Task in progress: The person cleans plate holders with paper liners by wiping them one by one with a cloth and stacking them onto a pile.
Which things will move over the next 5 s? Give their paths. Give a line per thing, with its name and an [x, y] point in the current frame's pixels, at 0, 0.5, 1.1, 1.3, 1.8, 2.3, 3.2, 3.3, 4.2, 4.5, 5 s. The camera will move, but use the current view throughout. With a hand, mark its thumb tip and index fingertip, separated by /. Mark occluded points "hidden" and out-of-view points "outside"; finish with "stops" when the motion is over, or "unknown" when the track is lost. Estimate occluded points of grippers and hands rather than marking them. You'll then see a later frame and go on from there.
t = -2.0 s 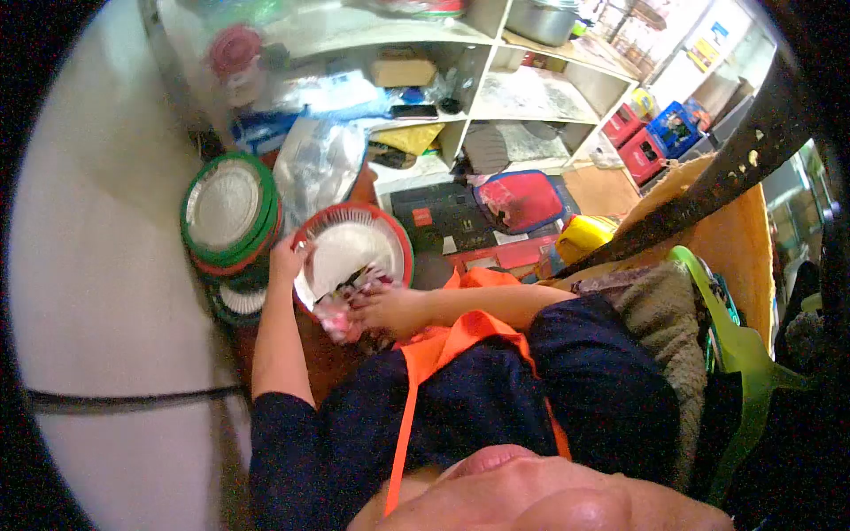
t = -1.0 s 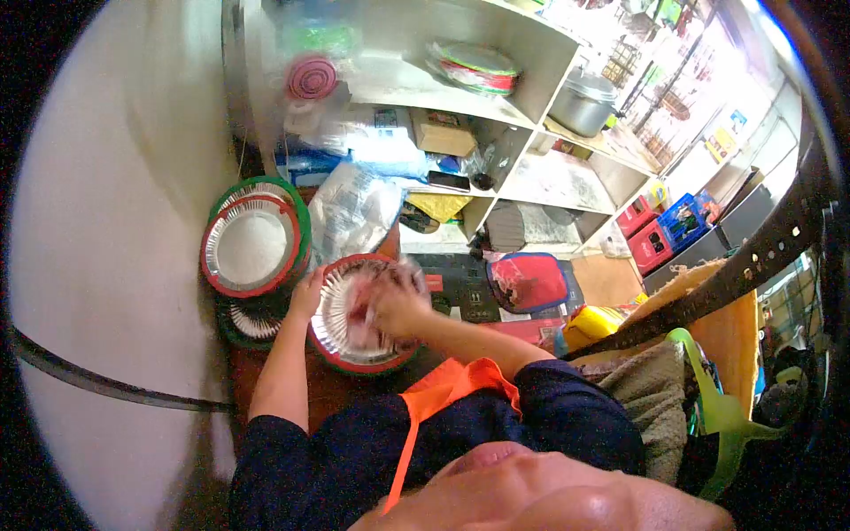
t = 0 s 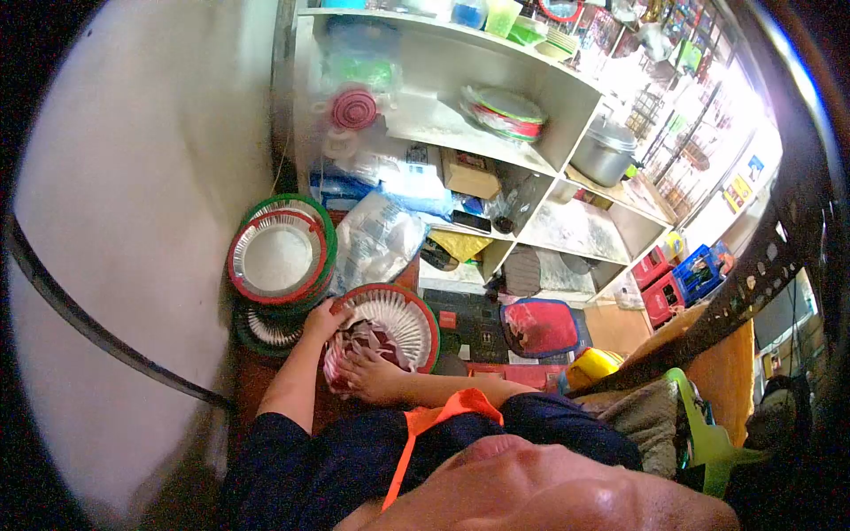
maroon and pink patterned cloth: [359, 356] [451, 321] [367, 351] [414, 325] [395, 360] [370, 363] [380, 341] [370, 353] [395, 361] [374, 326] [397, 319]
red plate holder with fluted liner: [384, 335] [344, 303] [271, 267] [271, 267] [271, 267] [271, 267] [271, 267] [271, 267] hidden hidden hidden
green plate holder with silver liner: hidden [387, 340] [387, 340] [387, 340] [387, 340] [387, 340] [289, 240] [289, 233] [281, 252] stops
purple plate holder with fluted liner: hidden hidden hidden hidden hidden hidden [361, 321] [361, 321] [375, 343] stops
left hand: [351, 311]/[336, 298] [301, 267]/[296, 262] [344, 274]/[340, 262] [352, 300]/[350, 287] [353, 299]/[348, 293] [358, 305]/[346, 293] [265, 272]/[220, 287] [280, 278]/[232, 284] [360, 315]/[347, 283] [351, 296]/[350, 291] [350, 298]/[349, 292]
right hand: [351, 388]/[342, 366] [483, 288]/[466, 280] [369, 406]/[353, 387] [403, 343]/[408, 315] [396, 395]/[381, 373] [367, 392]/[355, 378] [377, 357]/[377, 347] [373, 389]/[362, 367] [402, 379]/[389, 359] [366, 329]/[374, 300] [392, 330]/[385, 304]

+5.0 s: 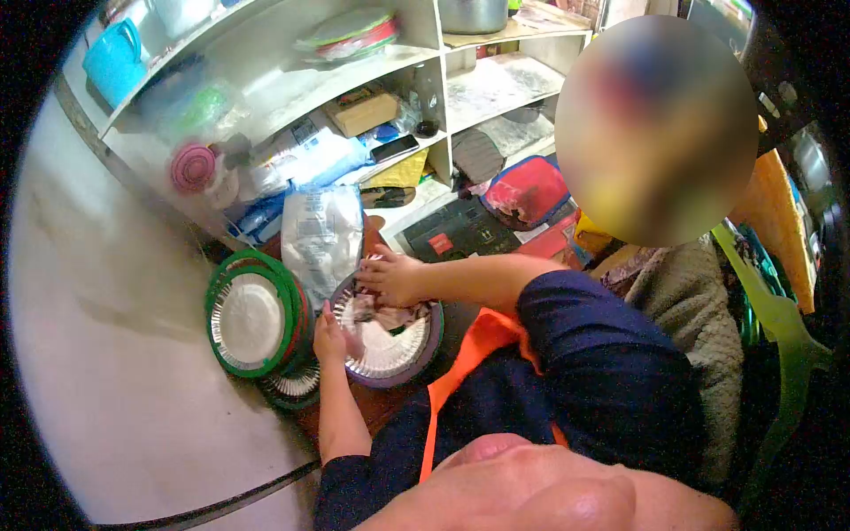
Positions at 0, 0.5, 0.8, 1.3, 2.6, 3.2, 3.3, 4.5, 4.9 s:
maroon and pink patterned cloth: [381, 297] [430, 355] [426, 304] [381, 358] [426, 289] [409, 291] [407, 287] [384, 368] [368, 287]
purple plate holder with fluted liner: [385, 329] [378, 323] [329, 327] [249, 320] [249, 320] [249, 320] [249, 320] hidden hidden
green plate holder with embossed liner: hidden hidden [399, 364] [399, 364] [372, 329] [358, 326] [343, 318] [259, 330] [259, 330]
left hand: [329, 312]/[328, 303] [340, 319]/[325, 311] [271, 333]/[263, 333] [318, 308]/[302, 296] [325, 341]/[307, 341] [300, 334]/[288, 330] [284, 332]/[275, 330] [335, 308]/[324, 310] [334, 302]/[322, 307]
right hand: [384, 311]/[361, 293] [438, 375]/[413, 377] [420, 283]/[414, 286] [402, 379]/[381, 369] [426, 262]/[416, 273] [412, 258]/[400, 272] [411, 252]/[398, 265] [404, 382]/[380, 387] [367, 322]/[344, 310]

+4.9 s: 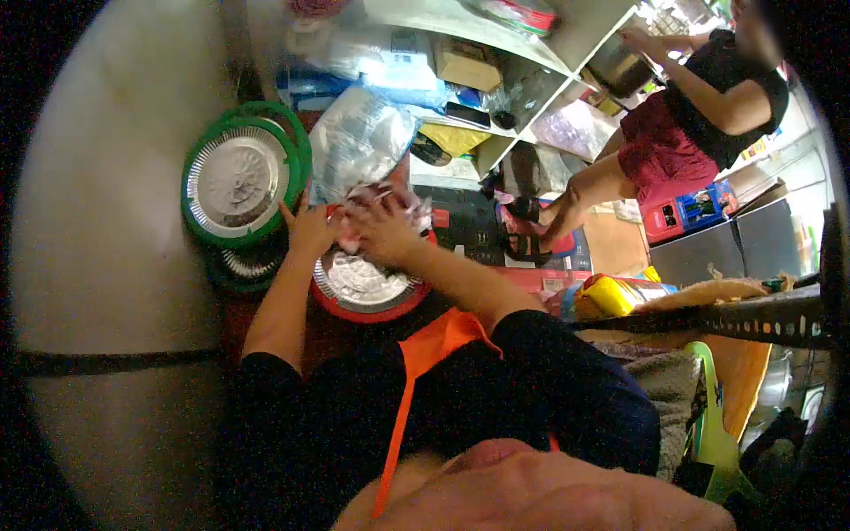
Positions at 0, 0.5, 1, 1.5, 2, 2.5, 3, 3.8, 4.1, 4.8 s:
maroon and pink patterned cloth: [382, 216] [458, 303] [432, 294] [437, 218] [370, 276] [371, 273] [381, 276] [382, 275] [376, 272] [370, 283]
red plate holder with embossed liner: [372, 263] [364, 260] [333, 226] [245, 291] [292, 377] [228, 264] [252, 159] [243, 216] [242, 223] [237, 204]
stack of green and red plate holders: [252, 167] [252, 167] [252, 167] [252, 167] [252, 167] [252, 167] [252, 167] [244, 224] [245, 231] [253, 201]
left hand: [341, 209]/[323, 206] [324, 234]/[308, 222] [273, 203]/[259, 200] [236, 241]/[198, 234] [270, 364]/[246, 339] [179, 261]/[172, 236] [225, 182]/[211, 190] [243, 262]/[241, 269] [227, 259]/[238, 254] [268, 227]/[222, 223]
right hand: [360, 247]/[346, 222] [461, 280]/[464, 291] [455, 261]/[443, 268] [466, 198]/[451, 200] [373, 310]/[359, 286] [374, 309]/[358, 284] [371, 314]/[353, 287] [371, 317]/[356, 290] [370, 311]/[351, 285] [383, 313]/[369, 296]

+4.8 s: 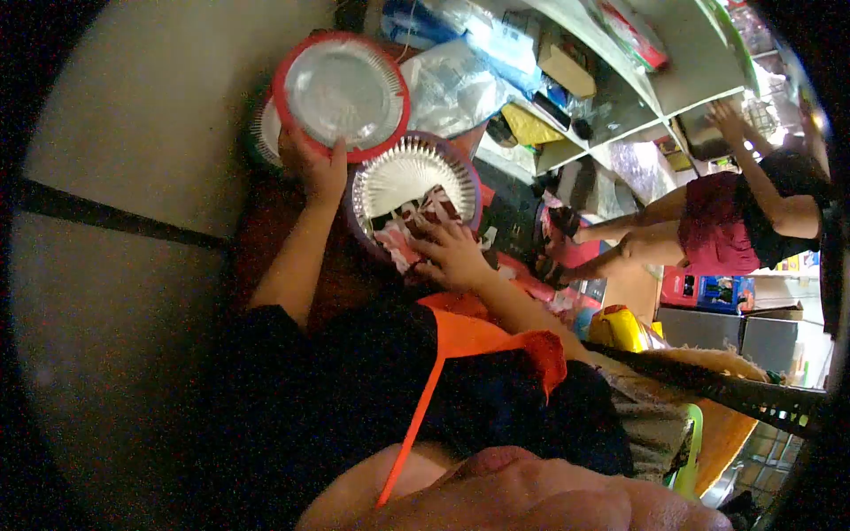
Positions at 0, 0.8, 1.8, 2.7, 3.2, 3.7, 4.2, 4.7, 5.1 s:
maroon and pink patterned cloth: [420, 230] [422, 229] [457, 176] [485, 241] [421, 203] [461, 172] [503, 247] [546, 220] [472, 191]
red plate holder with embossed liner: [341, 97] [323, 113] [328, 130] [328, 130] hidden hidden hidden hidden hidden
purple plate holder with fluted liner: [413, 196] [413, 196] [422, 199] [390, 131] [317, 118] [312, 118] [312, 118] [312, 118] hidden
red plate holder with embossed liner: hidden hidden hidden [416, 197] [416, 197] [416, 197] [426, 193] [434, 145] [313, 117]
stack of green and red plate holders: [341, 105] [321, 124] [314, 131] stops
left hand: [339, 138]/[295, 116] [276, 127]/[258, 148] [375, 187]/[359, 175] [318, 143]/[293, 133] [343, 166]/[321, 142] [390, 196]/[373, 162] [409, 248]/[417, 217] [363, 158]/[359, 146] [311, 169]/[313, 154]
right hand: [421, 264]/[414, 242] [415, 264]/[413, 230] [428, 181]/[442, 144] [512, 221]/[491, 214] [401, 233]/[396, 201] [423, 184]/[421, 159] [515, 241]/[501, 240] [587, 212]/[574, 196] [479, 193]/[467, 186]

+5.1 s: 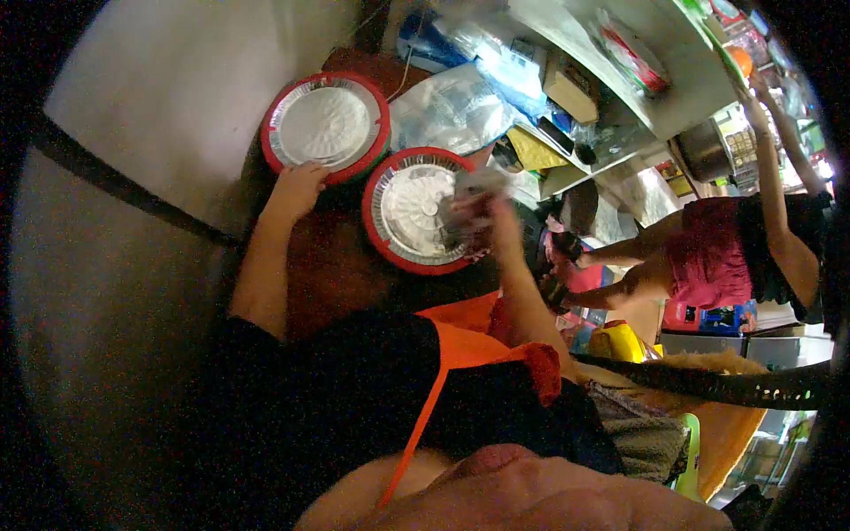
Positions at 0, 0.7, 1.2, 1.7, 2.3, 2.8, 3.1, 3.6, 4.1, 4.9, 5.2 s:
maroon and pink patterned cloth: [474, 206] [412, 176] [474, 279] [537, 250] [439, 224] [411, 190] [443, 270] [409, 241] [539, 252] [424, 234] [462, 179]
red plate holder with embossed liner: [425, 210] [425, 210] [434, 219] [444, 214] [322, 130] [324, 133] [324, 133] [324, 133] [324, 133] hidden hidden
green plate holder with silver liner: hidden hidden hidden [428, 215] [428, 215] [428, 215] [428, 215] [428, 215] [436, 219] [324, 130] [324, 130]
left hand: [320, 176]/[323, 162] [400, 203]/[372, 162] [402, 271]/[410, 239] [388, 222]/[387, 214] [360, 187]/[356, 155] [414, 240]/[393, 194] [408, 234]/[389, 188] [393, 224]/[386, 187] [392, 262]/[401, 251] [383, 204]/[381, 172] [409, 223]/[396, 183]
right hand: [481, 207]/[470, 201] [401, 203]/[403, 178] [502, 274]/[491, 279] [568, 239]/[562, 231] [447, 250]/[444, 233] [408, 211]/[411, 185] [449, 286]/[438, 264] [394, 261]/[386, 237] [571, 252]/[556, 244] [410, 261]/[406, 229] [452, 196]/[455, 165]

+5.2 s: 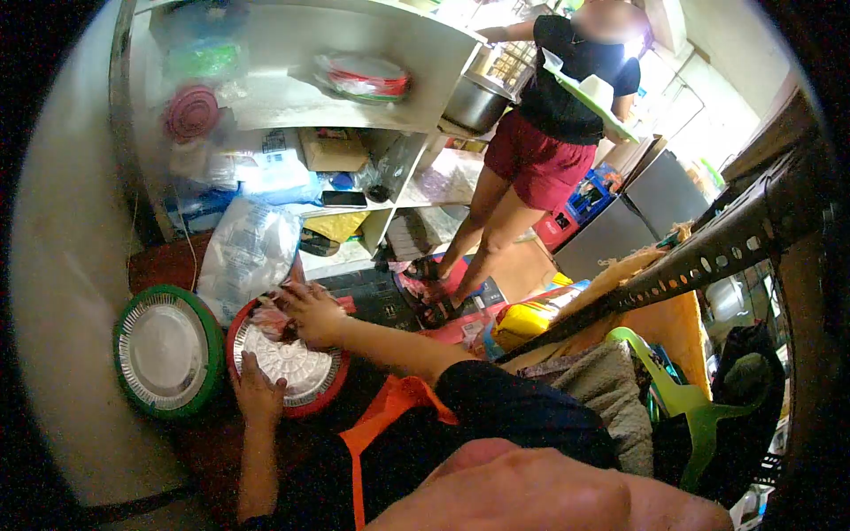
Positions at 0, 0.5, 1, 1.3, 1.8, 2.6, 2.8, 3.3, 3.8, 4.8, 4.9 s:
maroon and pink patterned cloth: [290, 315] [328, 341] [297, 400] [378, 329] [378, 319] [308, 316] [281, 343] [289, 326] [349, 405] [320, 326] [290, 381]
red plate holder with embossed liner: [287, 356] [287, 356] [287, 356] [290, 354] [205, 371] [166, 352] [166, 352] [166, 352] [166, 352] hidden hidden
red plate holder with smooth liner: hidden hidden hidden hidden [294, 380] [294, 380] [294, 380] [294, 380] [310, 375] [176, 348] [176, 348]
left hand: [282, 378]/[248, 353] [279, 364]/[241, 340] [284, 374]/[242, 343] [302, 424]/[297, 403] [150, 427]/[146, 417] [297, 379]/[262, 351] [272, 361]/[238, 341] [266, 369]/[246, 345] [273, 371]/[264, 344] [260, 374]/[243, 353] [264, 357]/[247, 337]
right hand: [293, 334]/[276, 307] [340, 362]/[322, 350] [313, 417]/[289, 408] [392, 326]/[389, 331] [388, 297]/[382, 303] [315, 336]/[301, 311] [282, 383]/[264, 363] [289, 343]/[276, 315] [370, 381]/[372, 387] [342, 357]/[328, 332] [325, 410]/[300, 379]

